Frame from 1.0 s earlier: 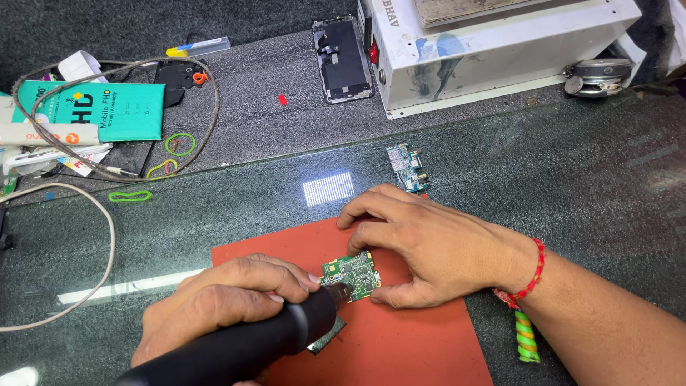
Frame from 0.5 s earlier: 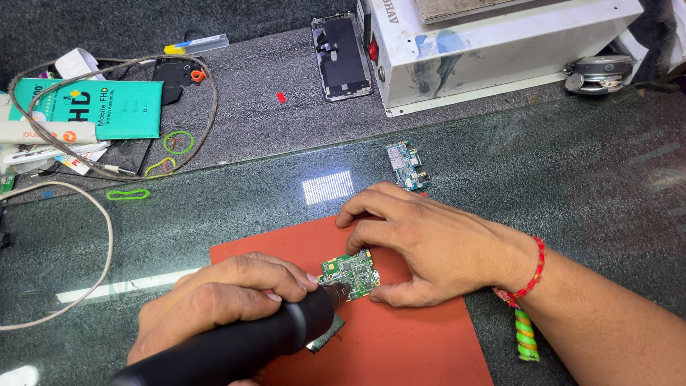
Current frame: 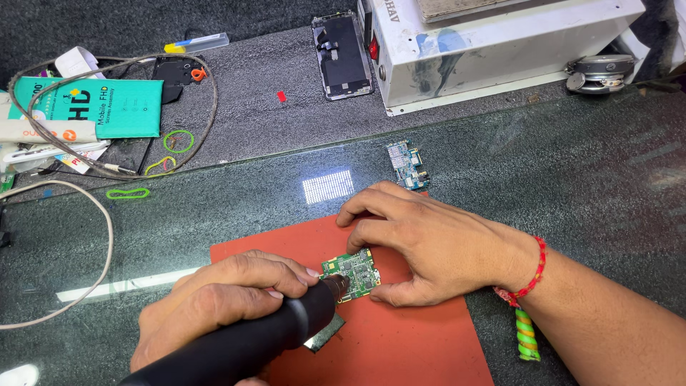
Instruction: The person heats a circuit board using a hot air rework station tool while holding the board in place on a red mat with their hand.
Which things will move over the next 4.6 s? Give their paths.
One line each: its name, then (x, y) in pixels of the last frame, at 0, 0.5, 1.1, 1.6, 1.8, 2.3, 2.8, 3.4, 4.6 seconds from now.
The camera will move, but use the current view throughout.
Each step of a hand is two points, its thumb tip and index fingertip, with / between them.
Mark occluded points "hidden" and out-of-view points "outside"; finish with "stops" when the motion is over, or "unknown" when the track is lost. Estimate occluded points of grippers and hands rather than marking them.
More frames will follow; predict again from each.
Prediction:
left hand: (277, 378)/(276, 304) (260, 379)/(273, 308) (265, 380)/(276, 304) (266, 374)/(275, 302) (258, 376)/(267, 304) (268, 375)/(272, 304) (273, 379)/(274, 307) (277, 373)/(277, 308) (275, 357)/(276, 308)

